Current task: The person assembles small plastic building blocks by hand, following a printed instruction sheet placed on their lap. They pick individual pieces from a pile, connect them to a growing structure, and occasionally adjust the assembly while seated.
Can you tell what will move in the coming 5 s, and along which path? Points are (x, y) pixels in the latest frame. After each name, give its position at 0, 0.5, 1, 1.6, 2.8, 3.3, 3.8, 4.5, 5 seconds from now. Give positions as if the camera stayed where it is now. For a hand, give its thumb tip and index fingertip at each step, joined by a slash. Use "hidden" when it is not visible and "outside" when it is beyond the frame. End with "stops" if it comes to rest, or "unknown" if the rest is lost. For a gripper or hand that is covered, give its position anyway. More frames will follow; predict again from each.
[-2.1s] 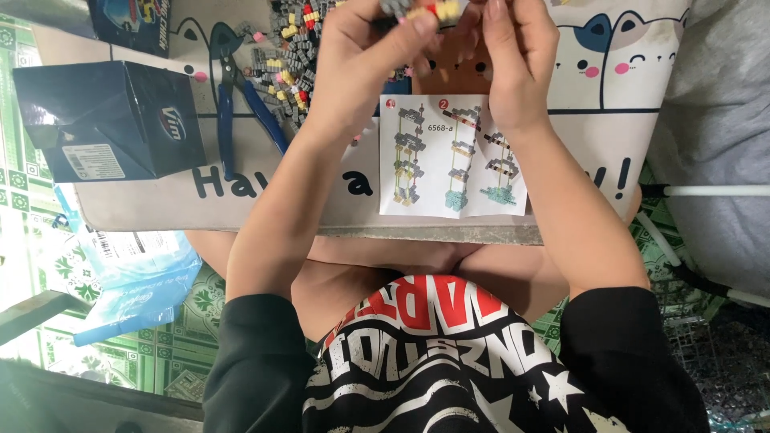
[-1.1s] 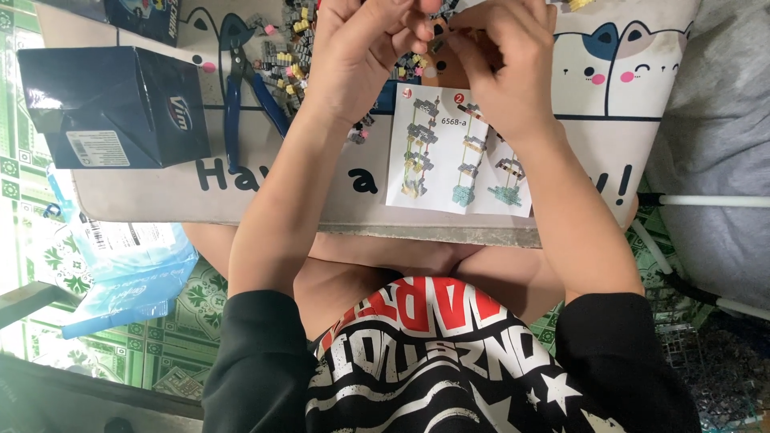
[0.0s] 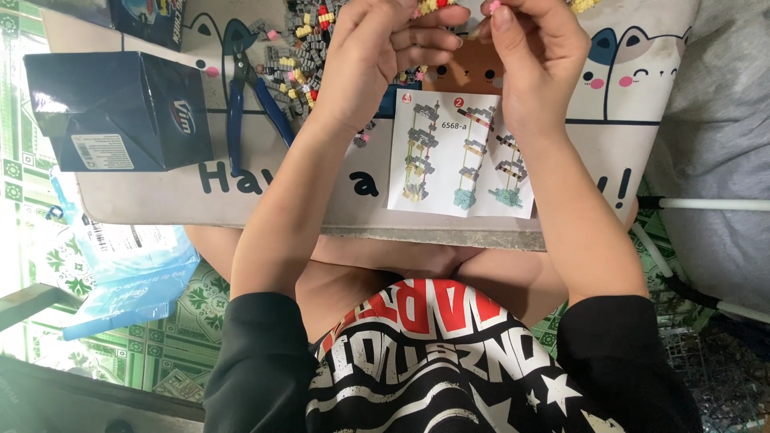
grey building block assembly: hidden hidden (457, 10) (462, 13) (451, 11) (460, 18) (460, 22) (460, 25) (461, 29)
yellow and red block strip: (433, 5) (451, 7) (490, 19) (496, 15) (422, 96) (422, 96) (422, 96) (422, 96) hidden
small pink block: (494, 7) hidden hidden hidden (459, 12) (474, 30) stops
left hand: (404, 7)/(435, 4) (437, 18)/outside (457, 36)/(452, 18) (455, 43)/(457, 28) (446, 27)/(453, 18) (454, 37)/(453, 42) (453, 40)/(452, 42) (453, 39)/(457, 22) (458, 42)/(462, 27)
right hand: (496, 18)/(497, 3) (495, 19)/(494, 7) (473, 36)/(474, 18) (477, 35)/(480, 18) (470, 40)/(460, 25) (481, 36)/(484, 21) (481, 37)/(498, 8) (479, 35)/(500, 6) (476, 39)/(506, 3)

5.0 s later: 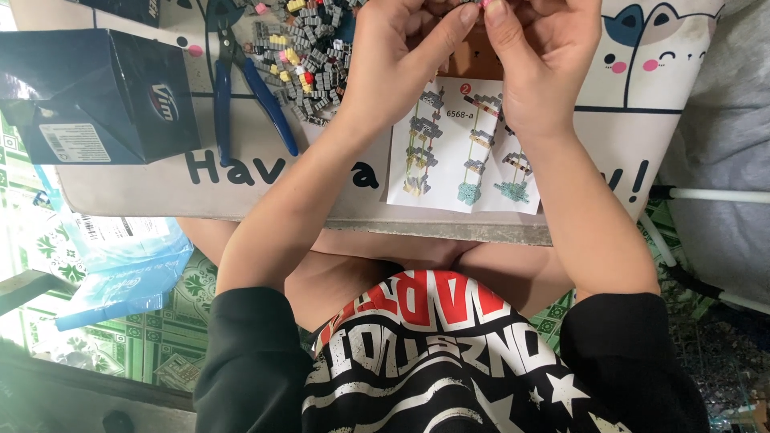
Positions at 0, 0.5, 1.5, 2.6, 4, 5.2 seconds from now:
yellow and red block strip: hidden hidden hidden (411, 85) (488, 12) (477, 17)
left hand: (470, 18)/(476, 0) (471, 17)/(482, 1) (468, 11)/(467, 15) outside (452, 18)/(467, 13) (455, 25)/(466, 17)
right hand: (490, 15)/outside (506, 9)/outside (487, 19)/outside (424, 80)/(421, 71) (492, 19)/(495, 8) (491, 24)/(494, 12)

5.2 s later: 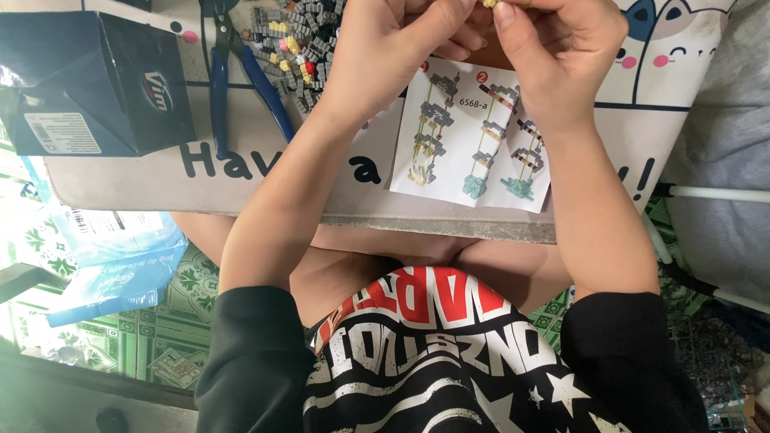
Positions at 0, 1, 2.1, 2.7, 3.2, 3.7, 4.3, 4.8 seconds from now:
left hand: (466, 10)/(477, 2) (476, 18)/(482, 9) outside outside outside outside outside (461, 1)/outside
right hand: (502, 10)/outside (499, 10)/(500, 8) (460, 30)/(460, 23) (456, 20)/(456, 17) outside (496, 2)/outside (499, 4)/(509, 0) (497, 3)/(508, 4)

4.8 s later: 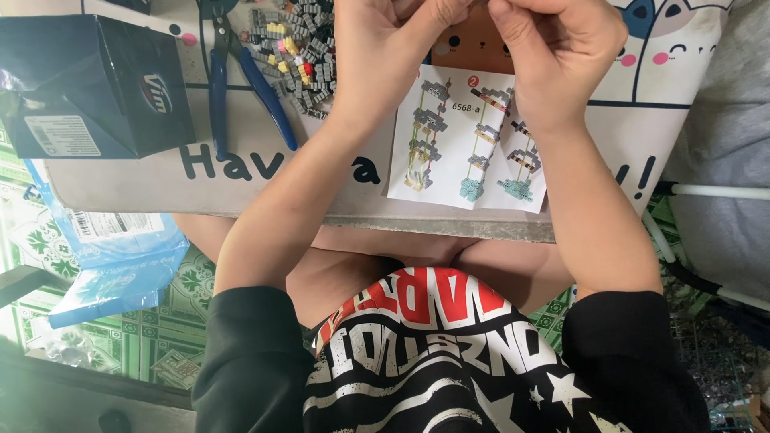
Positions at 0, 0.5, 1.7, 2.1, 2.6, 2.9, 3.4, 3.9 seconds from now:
left hand: (460, 1)/outside (465, 5)/outside (462, 7)/(460, 5) (462, 8)/(461, 5) (461, 7)/(460, 6) (463, 5)/(463, 6) (465, 8)/(466, 2) (475, 12)/outside

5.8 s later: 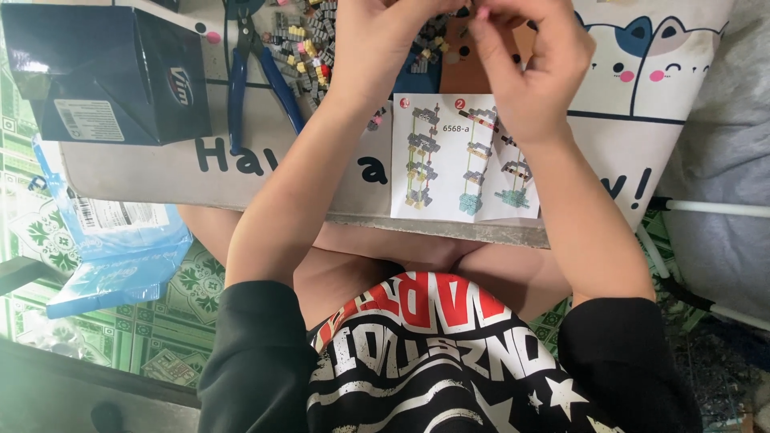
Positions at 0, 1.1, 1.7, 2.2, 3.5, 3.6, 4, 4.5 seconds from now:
small pink block: (482, 13) (499, 8) (501, 9) hidden hidden hidden hidden hidden
left hand: outside (474, 10)/(478, 1) (478, 13)/(484, 5) (477, 15)/(481, 17) (485, 15)/outside (485, 13)/outside outside outside
right hand: (473, 16)/(487, 1) (491, 11)/(508, 14) (494, 12)/(508, 14) (506, 15)/(506, 18) (511, 7)/outside (514, 6)/outside (479, 15)/(480, 2) (448, 38)/(443, 34)

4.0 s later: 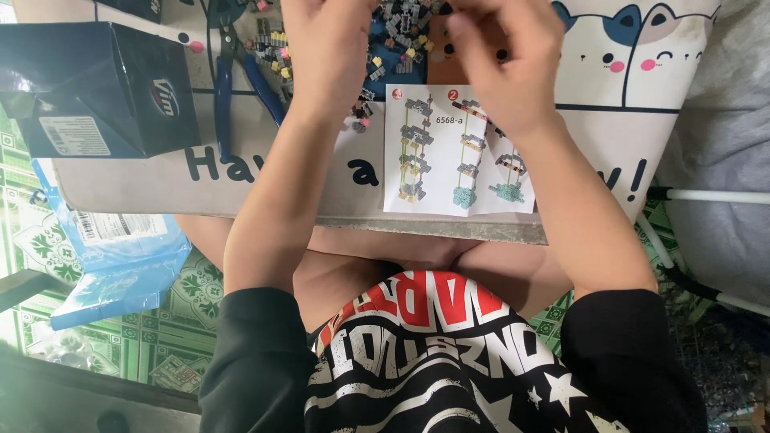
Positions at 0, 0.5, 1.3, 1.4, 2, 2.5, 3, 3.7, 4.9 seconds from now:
small dark block: hidden hidden (425, 34) (428, 33) outside hidden hidden hidden hidden
left hand: outside outside outside outside (434, 3)/outside (441, 7)/outside (442, 12)/outside (449, 18)/(457, 0) (460, 27)/(459, 3)
right hand: (457, 18)/(456, 4) (428, 41)/(422, 37) (433, 42)/(424, 27) (436, 36)/(433, 24) (496, 4)/outside (487, 10)/outside (487, 10)/outside (490, 10)/outside (493, 15)/outside

